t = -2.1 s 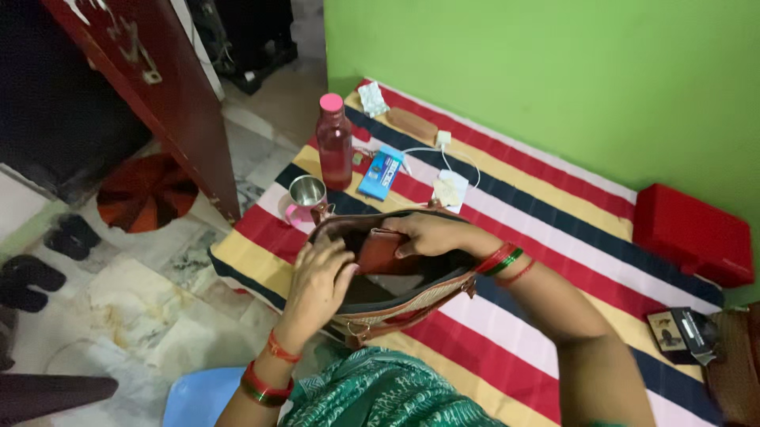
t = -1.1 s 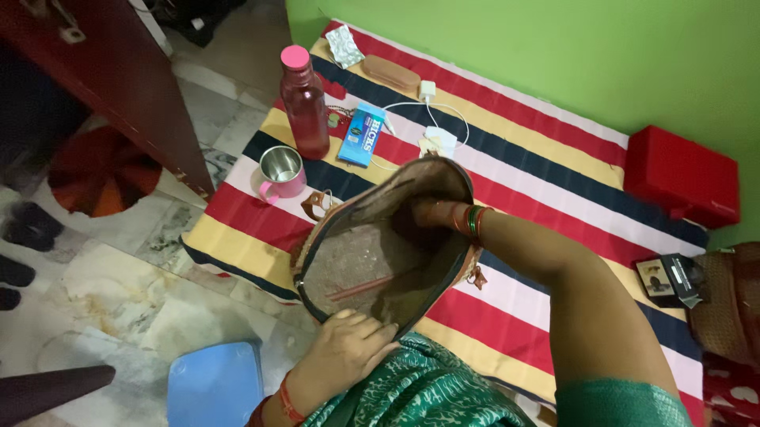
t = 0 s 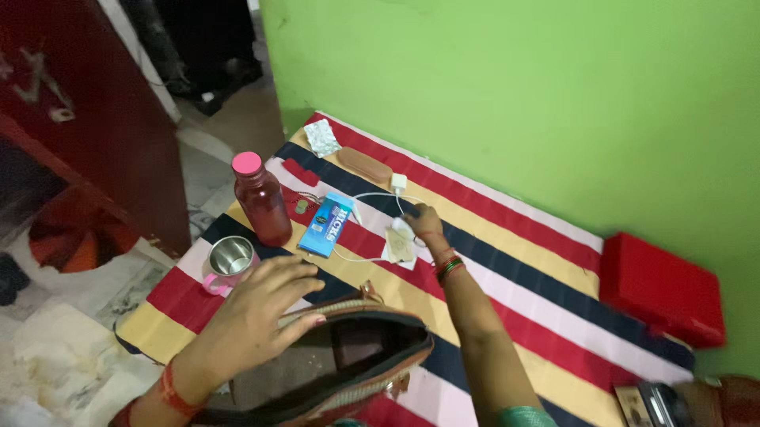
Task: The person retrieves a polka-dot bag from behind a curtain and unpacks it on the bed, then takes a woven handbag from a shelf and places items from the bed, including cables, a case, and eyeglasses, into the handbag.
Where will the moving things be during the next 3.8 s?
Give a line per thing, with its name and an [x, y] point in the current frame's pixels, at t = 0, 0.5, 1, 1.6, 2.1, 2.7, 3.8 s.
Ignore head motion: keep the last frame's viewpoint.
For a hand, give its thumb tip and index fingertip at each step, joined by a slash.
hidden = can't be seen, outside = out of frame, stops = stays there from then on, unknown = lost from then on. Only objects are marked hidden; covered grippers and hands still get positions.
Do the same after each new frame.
woven handbag with brown trim: [327, 362] [336, 358] [326, 352] [317, 347] [318, 337] [320, 325] [320, 345]
white charger with cable: [398, 192] [401, 204] [406, 210] [446, 197] [466, 242] [418, 198] [437, 238]
blue Hicks packet: [327, 224] [327, 224] [327, 224] [359, 217] [408, 292] stops
white paper slip: [403, 241] [403, 241] [403, 241] [410, 217] [451, 309] stops
small beige card: [399, 246] [399, 246] [399, 246] [410, 252] [491, 336] stops
left hand: [320, 324]/[318, 288] [330, 308]/[329, 271] [330, 310]/[332, 274] [323, 311]/[328, 277] [312, 311]/[319, 277] [313, 306]/[319, 274] [343, 321]/[354, 285]
right hand: [402, 216]/[417, 206] [409, 212]/[412, 210] [430, 231]/[436, 235] [497, 195]/[505, 194] [630, 234]/[639, 246] [390, 206]/[399, 210] [454, 232]/[460, 231]

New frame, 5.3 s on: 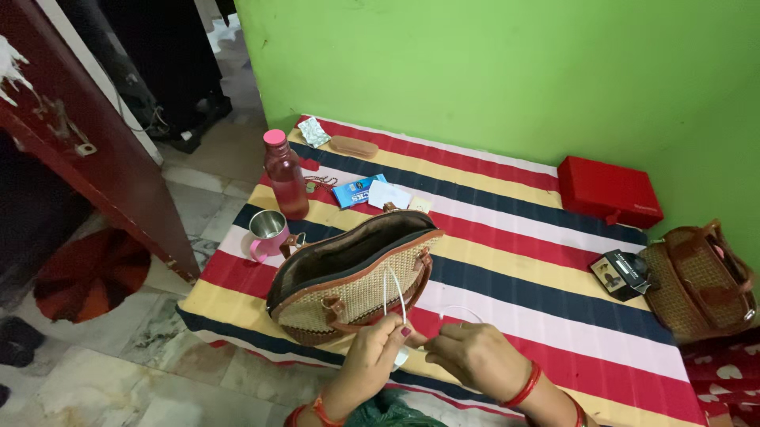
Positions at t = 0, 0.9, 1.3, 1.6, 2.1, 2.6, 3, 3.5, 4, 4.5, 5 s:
woven handbag with brown trim: [353, 276] [353, 276] [353, 276] [353, 276] [353, 276] [353, 276] [353, 276] [353, 276] [328, 310] [304, 308] [308, 323]
white charger with cable: [400, 338] [352, 328] [411, 321] [459, 364] [393, 343] [399, 327] [440, 364] [436, 360] [436, 293] [348, 283] [327, 303]
left hand: [405, 327]/[414, 335] [313, 318]/[338, 336] [407, 307]/[417, 312] [442, 328]/[448, 344] [348, 339]/[377, 359] [386, 325]/[394, 330] [415, 337]/[423, 354] [417, 342]/[414, 347] [338, 306]/[310, 278] [327, 347]/[308, 318] [351, 391]/[302, 296]
right hand: [432, 363]/[433, 352] [504, 256]/[498, 249] [476, 349]/[466, 339] [474, 329]/[468, 316] [473, 245]/[464, 238] [453, 377]/[436, 377] [452, 365]/[450, 352] [434, 344]/[422, 334] [451, 268]/[446, 249] [370, 259]/[362, 245] [347, 296]/[336, 293]

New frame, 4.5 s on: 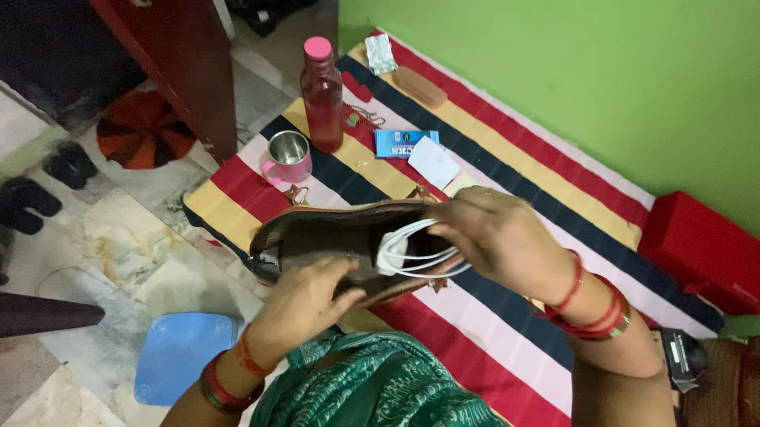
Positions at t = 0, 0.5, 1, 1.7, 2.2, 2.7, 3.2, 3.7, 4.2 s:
woven handbag with brown trim: [350, 253] [351, 275] [355, 271] [374, 260] [373, 253] [383, 251] [370, 235] [372, 230] [387, 243]
white charger with cable: [406, 250] [372, 254] [379, 255] [386, 269] [385, 260] [402, 253] stops
peach eyeglass case: [419, 87] [419, 87] [419, 87] [419, 87] [419, 87] [419, 87] [417, 104] [411, 103] [463, 111]
left hand: [358, 297]/[349, 261] [365, 348]/[351, 238] [363, 347]/[356, 242] [370, 289]/[358, 227] [367, 260]/[358, 220] [374, 264]/[370, 225] [349, 244]/[354, 234] [349, 240]/[352, 229] [384, 235]/[380, 206]
right hand: [440, 234]/[437, 216] [393, 254]/[384, 246] [406, 249]/[404, 247] [418, 257]/[416, 250] [414, 255]/[409, 252] [450, 123]/[451, 116] [419, 126]/[442, 102] [420, 123]/[434, 96] [481, 150]/[519, 101]

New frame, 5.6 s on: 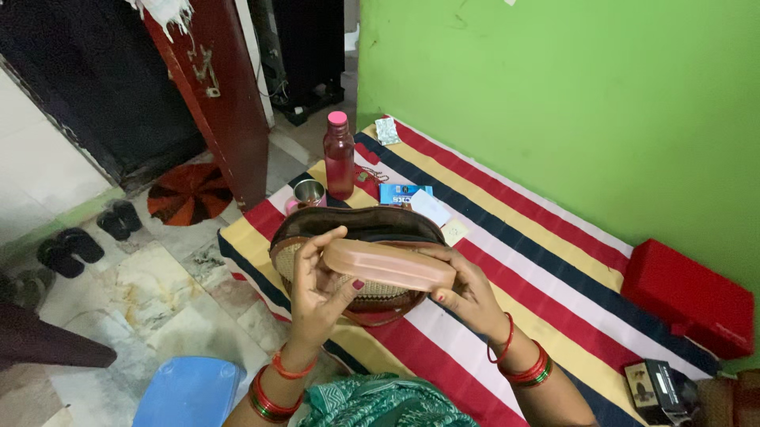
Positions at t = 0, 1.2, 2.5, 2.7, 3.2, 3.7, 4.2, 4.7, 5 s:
peach eyeglass case: [388, 266] [415, 303] [404, 355] [407, 351] [431, 307] [516, 316] [432, 321] [408, 351] [413, 362]
left hand: [358, 280]/[331, 235] [407, 313]/[399, 277] [417, 344]/[396, 329] [413, 338]/[394, 321] [421, 311]/[409, 286] [451, 333]/[440, 300] [432, 309]/[422, 293] [414, 336]/[408, 314] [419, 362]/[414, 326]
right hand: [439, 296]/[425, 254] [425, 313]/[442, 279] [415, 372]/[418, 348] [410, 370]/[417, 337] [431, 333]/[447, 306] [504, 344]/[529, 324] [444, 341]/[449, 319] [424, 366]/[423, 346] [431, 378]/[434, 353]

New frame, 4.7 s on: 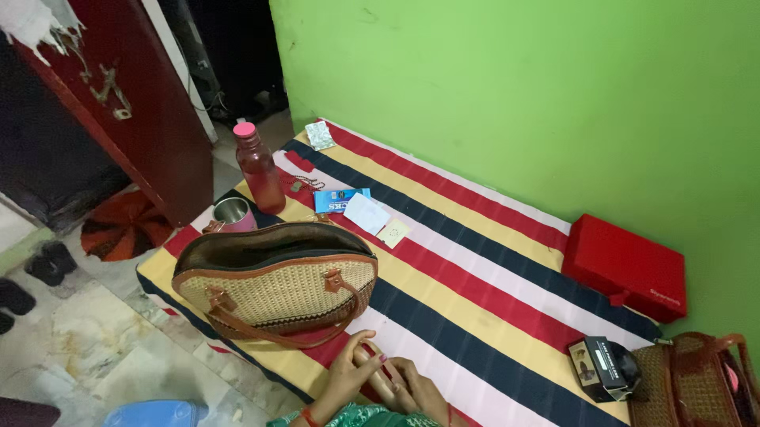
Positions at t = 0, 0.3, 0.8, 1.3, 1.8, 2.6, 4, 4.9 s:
peach eyeglass case: [378, 376] [383, 389] [390, 400] [411, 406] [386, 371] [401, 386] [402, 400] [402, 400]
red satin scrunchie: hidden hidden hidden outside [411, 387] [465, 334] stops
left hand: [382, 359]/[374, 336] [389, 386]/[381, 349] [393, 423]/[390, 380] outside/[404, 388] [381, 407]/[355, 342] [385, 404]/[357, 374] outside [347, 346]/[349, 328]
right hand: [397, 384]/[394, 363] [404, 398]/[405, 371] [393, 423]/[400, 381] [431, 390]/[427, 370] [434, 392]/[435, 376] [457, 383]/[449, 359] outside [447, 349]/[456, 333]

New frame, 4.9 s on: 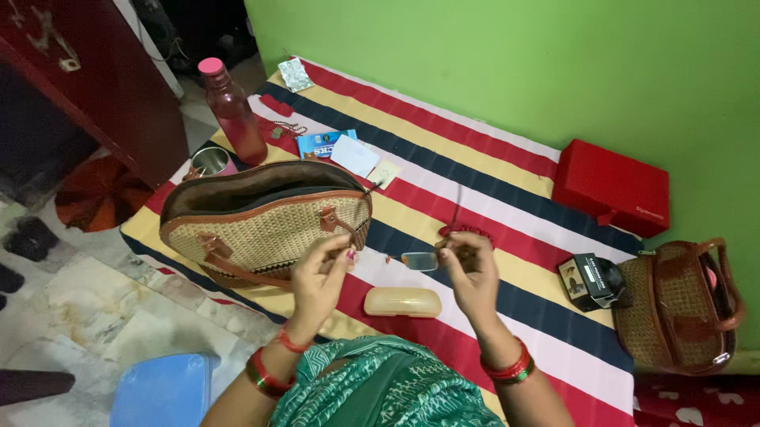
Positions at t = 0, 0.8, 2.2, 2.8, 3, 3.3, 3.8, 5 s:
peach eyeglass case: [403, 302] [403, 302] [385, 266] [394, 263] [395, 256] [395, 256] [397, 254] [395, 267]
eyeglasses: [398, 259] [399, 285] [424, 273] [420, 262] [392, 273] [389, 271] [396, 268] hidden
left hand: [348, 252]/[350, 235] [375, 275]/[382, 268] [379, 287]/[348, 258] [387, 301]/[360, 241] [387, 293]/[358, 233] [387, 293]/[357, 233] [383, 292]/[350, 232] [377, 291]/[375, 245]
right hand: [445, 253]/[455, 237] [422, 292]/[420, 284] [426, 275]/[424, 269] [433, 263]/[431, 257] [423, 270]/[420, 263] [420, 271]/[416, 263] [449, 257]/[465, 231] [405, 303]/[424, 262]

